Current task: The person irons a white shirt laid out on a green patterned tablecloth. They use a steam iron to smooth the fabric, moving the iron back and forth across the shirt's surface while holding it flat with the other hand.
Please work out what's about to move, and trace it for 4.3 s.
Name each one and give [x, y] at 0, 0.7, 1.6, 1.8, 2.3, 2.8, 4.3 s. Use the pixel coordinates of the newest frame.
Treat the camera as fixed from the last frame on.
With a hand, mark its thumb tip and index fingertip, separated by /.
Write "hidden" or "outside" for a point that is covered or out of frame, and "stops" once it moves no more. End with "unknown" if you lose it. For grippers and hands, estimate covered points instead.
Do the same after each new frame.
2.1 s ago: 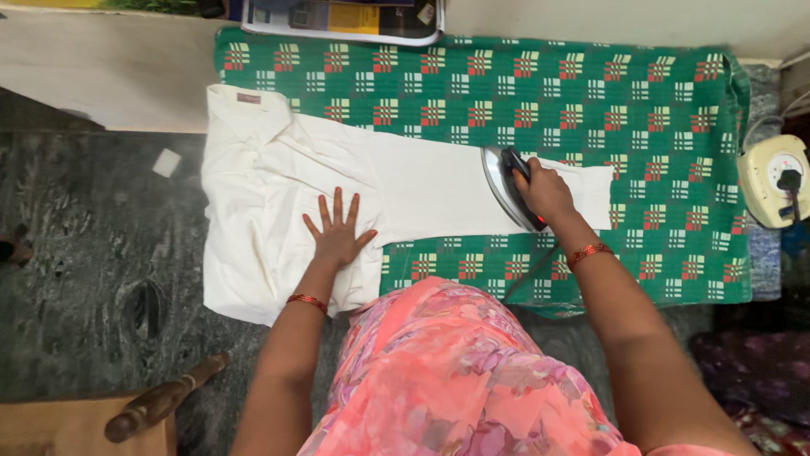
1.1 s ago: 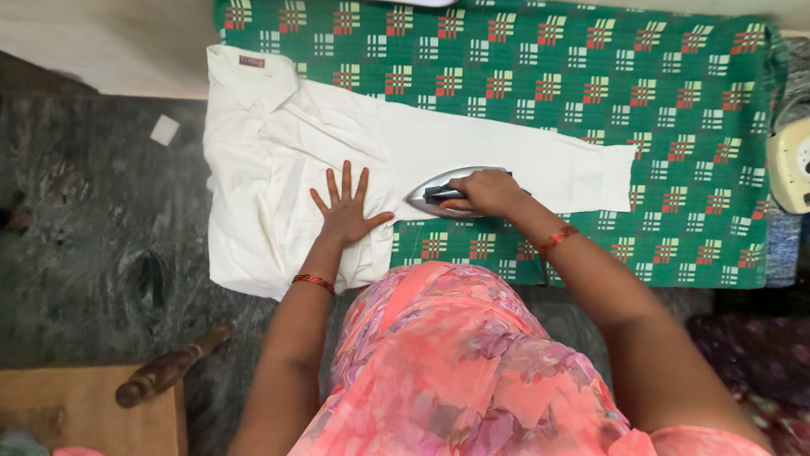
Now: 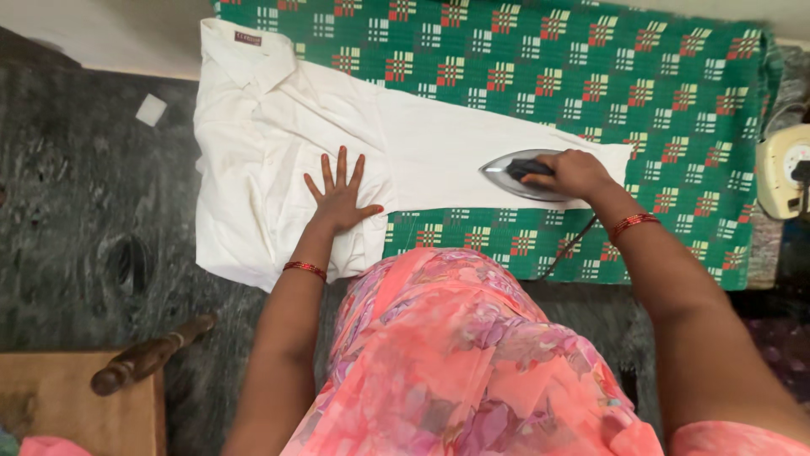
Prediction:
silver iron with black handle: [534, 175] [441, 172] [533, 155] [500, 150] [404, 151] [410, 158] [449, 147]
left hand: [382, 212]/[360, 156] [386, 217]/[344, 150] stops
right hand: [525, 182]/[540, 170] [424, 185]/[439, 171] [524, 136]/[545, 144] [496, 139]/[510, 135] [396, 134]/[412, 136] [405, 142]/[421, 144] [446, 128]/[461, 130]

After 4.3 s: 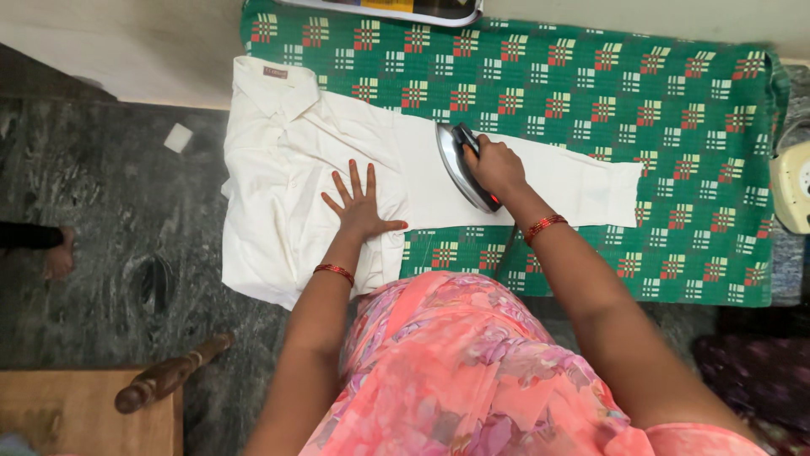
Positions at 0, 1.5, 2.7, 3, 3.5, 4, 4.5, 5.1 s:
silver iron with black handle: [468, 166] [567, 195] [585, 192] [597, 192] [585, 193] [571, 193] [579, 188] [611, 123]
right hand: [465, 148]/[480, 149] [573, 186]/[584, 191] [614, 178]/[600, 185] [631, 178]/[613, 185] [616, 181]/[599, 187] [598, 179]/[583, 187] [607, 173]/[591, 181] [632, 146]/[606, 132]

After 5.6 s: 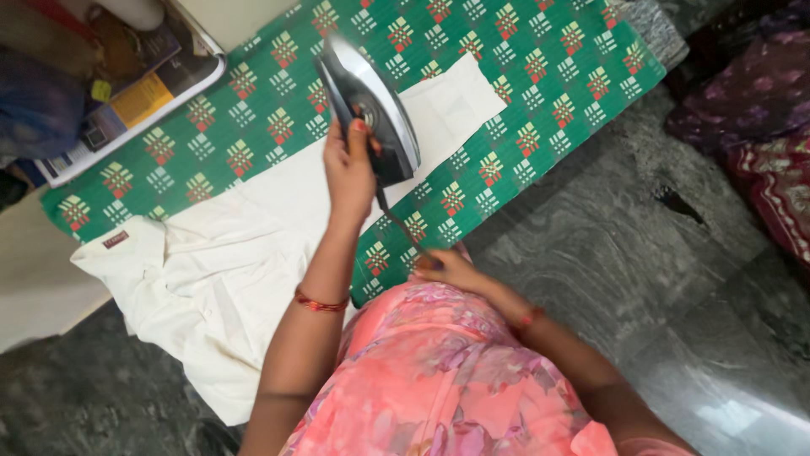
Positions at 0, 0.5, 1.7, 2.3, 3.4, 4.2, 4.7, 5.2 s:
silver iron with black handle: [371, 111] [326, 109] [445, 132] [446, 129] [436, 122] [434, 116] [438, 116] [427, 123]
left hand: [361, 121]/[368, 119] [337, 121]/[310, 90] [460, 142]/[449, 129] [467, 133]/[448, 124] [454, 121]/[433, 114] [455, 111]/[434, 106] [463, 109]/[441, 107] [451, 118]/[430, 117]
right hand: [418, 277]/[419, 264] [790, 136]/[786, 143] [504, 130]/[500, 113] [510, 128]/[503, 112] [497, 131]/[504, 123] stops

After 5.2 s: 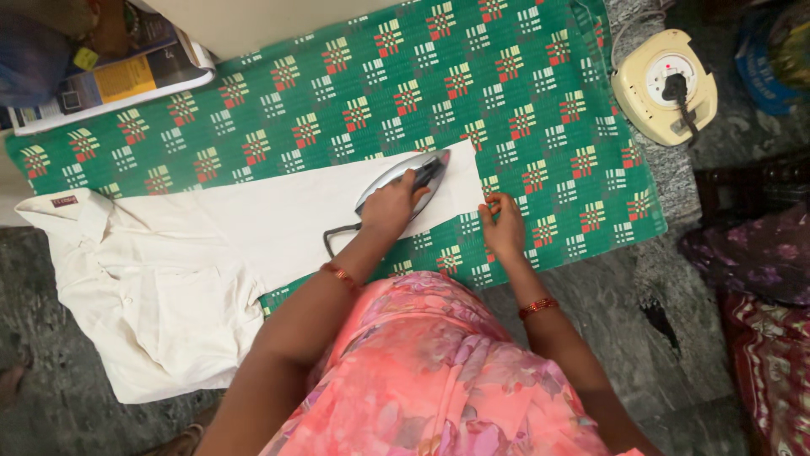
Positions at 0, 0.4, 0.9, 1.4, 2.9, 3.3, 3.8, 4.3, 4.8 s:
silver iron with black handle: [404, 187] [384, 209] [382, 188] [392, 221] [306, 227] [276, 246] [271, 249] [227, 234] [283, 224]
left hand: [428, 190]/[409, 181] [405, 215]/[389, 200] [401, 192]/[385, 180] [414, 232]/[400, 215] [313, 223]/[295, 219] [277, 238]/[257, 239] [272, 239]/[253, 242] [242, 219]/[231, 221] [299, 289]/[288, 237]
right hand: [481, 207]/[490, 200] [481, 207]/[491, 201] [483, 210]/[492, 204] [486, 210]/[495, 204] [490, 203]/[499, 196] [489, 203]/[499, 195] [488, 201]/[498, 194] [397, 218]/[400, 206] [339, 232]/[339, 210]

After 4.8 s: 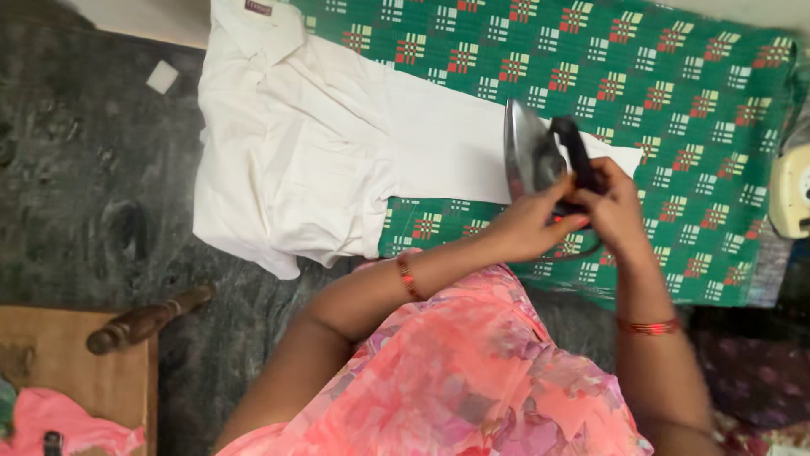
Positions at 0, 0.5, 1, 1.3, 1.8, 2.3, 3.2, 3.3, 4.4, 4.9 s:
silver iron with black handle: [547, 158] [578, 165] [451, 166] [504, 147] [427, 159] [421, 120] [473, 151] [453, 148] [419, 113] [422, 113]
left hand: [584, 219]/[580, 172] [382, 210]/[388, 190] [380, 211]/[386, 195] [380, 211]/[386, 192] [391, 195]/[353, 124] [390, 198]/[351, 125] [399, 167]/[362, 88] [394, 162]/[361, 79] [376, 65]/[377, 67] [405, 158]/[377, 88]
right hand: [572, 192]/[580, 174] [575, 177]/[603, 157] [441, 173]/[464, 164] [498, 131]/[524, 140] [424, 152]/[445, 145] [418, 107]/[443, 109] [473, 147]/[495, 146] [451, 146]/[471, 143] [421, 107]/[443, 114] [424, 109]/[446, 114]

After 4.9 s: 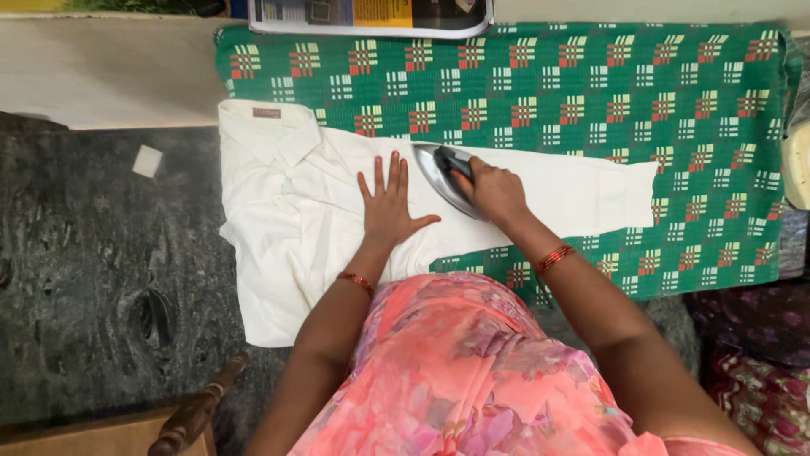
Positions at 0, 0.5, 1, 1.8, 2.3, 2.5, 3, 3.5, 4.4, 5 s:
silver iron with black handle: [452, 179] [529, 191] [577, 202] [594, 207] [693, 166] [670, 190] [565, 214] [585, 199] [502, 241] [538, 192]
left hand: [441, 222]/[400, 161] [450, 227]/[409, 162] [451, 229]/[416, 165] [490, 222]/[462, 193] [493, 235]/[455, 200] [470, 233]/[430, 207] [466, 243]/[420, 219] [465, 244]/[416, 221] [428, 272]/[428, 265] [437, 272]/[432, 269]
right hand: [455, 175]/[475, 174] [533, 181]/[552, 183] [581, 190]/[599, 191] [596, 198]/[614, 196] [720, 151]/[705, 170] [671, 196]/[678, 179] [557, 223]/[572, 210] [574, 194]/[595, 185] [493, 256]/[503, 234] [528, 201]/[542, 181]

